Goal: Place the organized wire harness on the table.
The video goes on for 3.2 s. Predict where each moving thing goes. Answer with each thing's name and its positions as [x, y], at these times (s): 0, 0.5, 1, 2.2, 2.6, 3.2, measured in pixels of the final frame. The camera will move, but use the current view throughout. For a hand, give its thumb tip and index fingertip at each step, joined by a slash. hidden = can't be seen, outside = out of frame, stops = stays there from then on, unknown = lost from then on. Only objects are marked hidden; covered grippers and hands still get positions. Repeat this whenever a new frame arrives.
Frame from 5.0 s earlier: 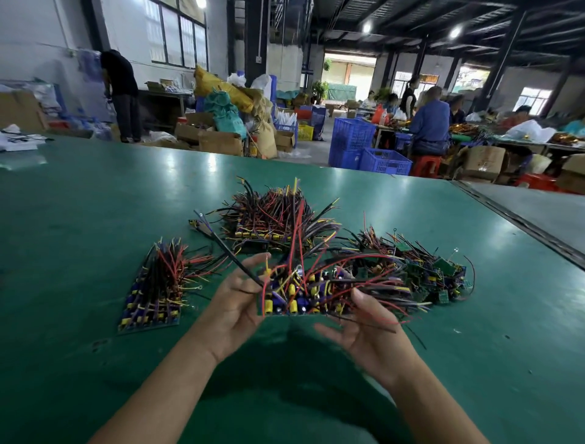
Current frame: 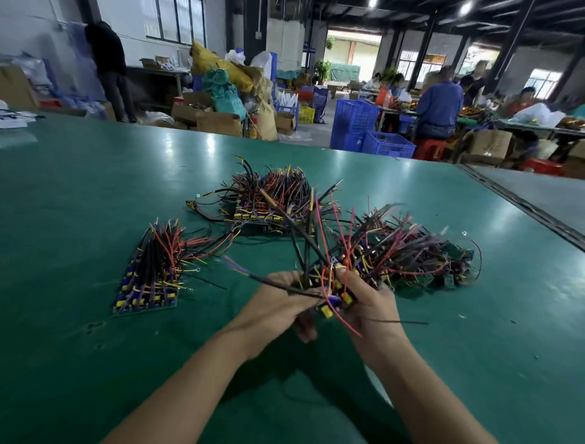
circuit board panel with wires: [336, 284] [336, 292] [341, 292] [333, 262] [270, 291] [291, 305]
circuit board strip with wire harness: hidden hidden hidden [203, 240] [227, 240] [273, 267]
left hand: [324, 295]/[322, 298] [331, 304]/[332, 300] [314, 307]/[319, 301] [205, 232]/[209, 238] [229, 231]/[232, 234] [280, 259]/[280, 261]
right hand: [332, 274]/[334, 274] [334, 280]/[333, 280] [339, 271]/[321, 273] [321, 277]/[316, 266] [265, 296]/[270, 296] [306, 277]/[298, 267]

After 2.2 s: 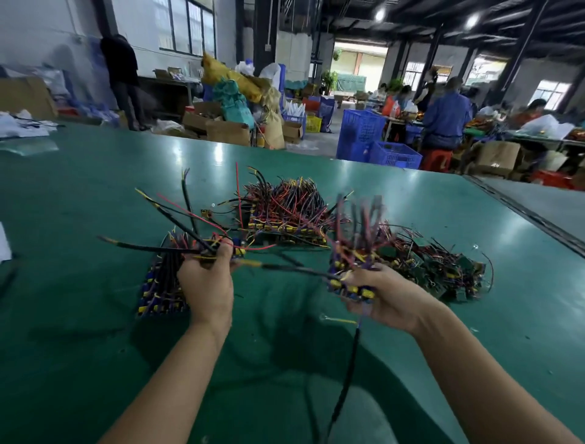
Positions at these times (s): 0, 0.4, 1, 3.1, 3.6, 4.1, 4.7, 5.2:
circuit board panel with wires: [353, 275] [287, 300] [311, 314] stops
circuit board strip with wire harness: [222, 249] [246, 250] [290, 276] [309, 294] [308, 297] [304, 289] [291, 275] [308, 279]
small wired circuit board: hidden hidden hidden hidden hidden [335, 287] [351, 298] hidden
left hand: [225, 242]/[229, 247] [248, 241]/[252, 244] [296, 270]/[297, 271] unknown
right hand: [338, 288]/[332, 277] [281, 305]/[285, 305] [321, 287]/[313, 277] [324, 290]/[325, 282] [332, 293]/[328, 293] [330, 290]/[328, 281] [361, 302]/[339, 290] [353, 285]/[342, 264]

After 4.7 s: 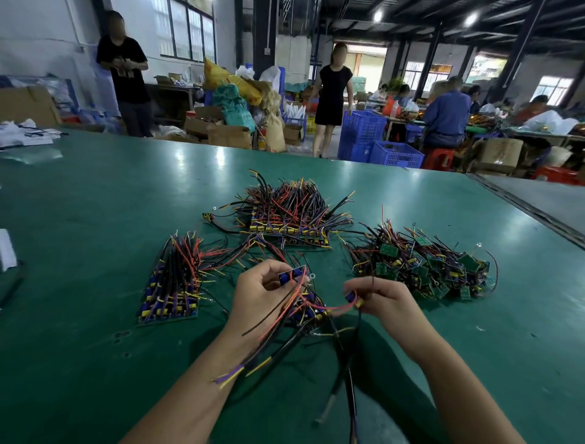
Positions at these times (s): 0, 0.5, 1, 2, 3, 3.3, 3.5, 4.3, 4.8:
circuit board strip with wire harness: [292, 276] [310, 280] [319, 290] [308, 281] [315, 271] [322, 276] [318, 269] [327, 264] [366, 261]
small wired circuit board: [354, 298] hidden hidden hidden hidden [375, 320] stops
small wired circuit board: hidden hidden hidden [345, 275] [343, 269] [384, 246] [394, 244] [365, 250] [381, 259]
left hand: [307, 280]/[299, 277] [317, 288]/[314, 276] [330, 302]/[328, 294] [319, 289]/[321, 279] [319, 308]/[324, 261] [308, 294]/[328, 263] [302, 284]/[325, 257] [316, 266]/[337, 240] [355, 230]/[356, 214]
right hand: [364, 302]/[341, 291] [355, 286]/[344, 264] [329, 295]/[326, 289] [347, 280]/[335, 270] [346, 278]/[351, 258] [387, 256]/[395, 237] [398, 252]/[408, 237] [363, 258]/[352, 247] [354, 275]/[358, 250]

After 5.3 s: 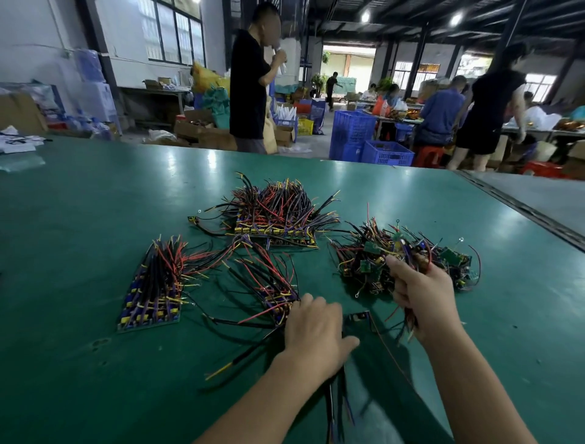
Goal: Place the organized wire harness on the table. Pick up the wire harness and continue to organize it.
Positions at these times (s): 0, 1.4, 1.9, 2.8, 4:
circuit board strip with wire harness: [407, 256] [340, 267] [347, 265] [365, 260] [358, 282]
small wired circuit board: [357, 317] [332, 276] hidden hidden hidden
small wired circuit board: [416, 259] [343, 268] [351, 263] [372, 260] [362, 284]
left hand: [357, 329]/[333, 312] [324, 273]/[330, 272] [361, 299]/[312, 260] [346, 293]/[359, 291] [310, 280]/[318, 258]
right hand: [389, 259]/[400, 270] [320, 300]/[316, 278] [340, 294]/[335, 285] [337, 264]/[321, 278] [353, 264]/[346, 271]

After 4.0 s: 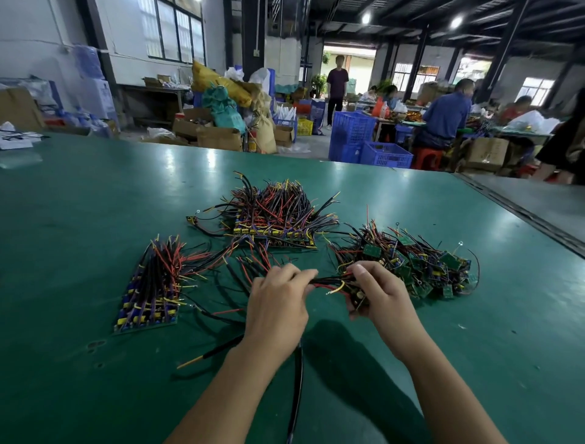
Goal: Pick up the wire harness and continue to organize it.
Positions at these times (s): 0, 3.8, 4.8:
circuit board panel with wires: [258, 279] [324, 268] [310, 261]
left hand: [310, 283]/[318, 261] [296, 282]/[306, 294] [307, 276]/[298, 274]
right hand: [353, 267]/[346, 274] [350, 262]/[333, 255] [327, 271]/[320, 269]

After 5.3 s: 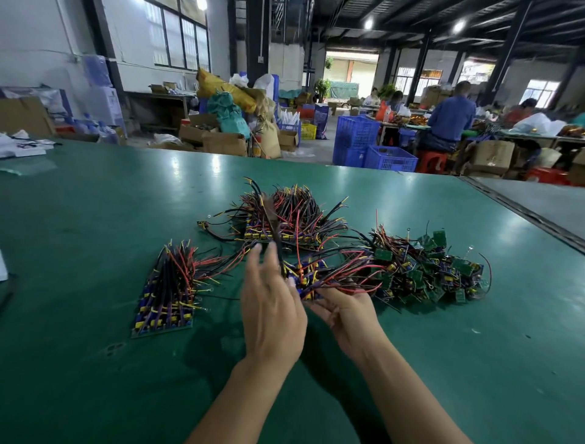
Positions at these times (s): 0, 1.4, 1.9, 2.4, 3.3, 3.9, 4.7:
circuit board panel with wires: [309, 276] [289, 303] [289, 302] [287, 303] [299, 333] [302, 327] [302, 327]
circuit board strip with wire harness: hidden hidden hidden hidden [262, 297] [285, 288] [310, 281]
left hand: [290, 275]/[269, 249] [236, 268]/[260, 289] [239, 267]/[257, 285] [245, 267]/[256, 283] [222, 262]/[267, 278] [237, 260]/[273, 281] [309, 282]/[311, 285]
right hand: [313, 291]/[312, 287] [294, 310]/[294, 312] unknown

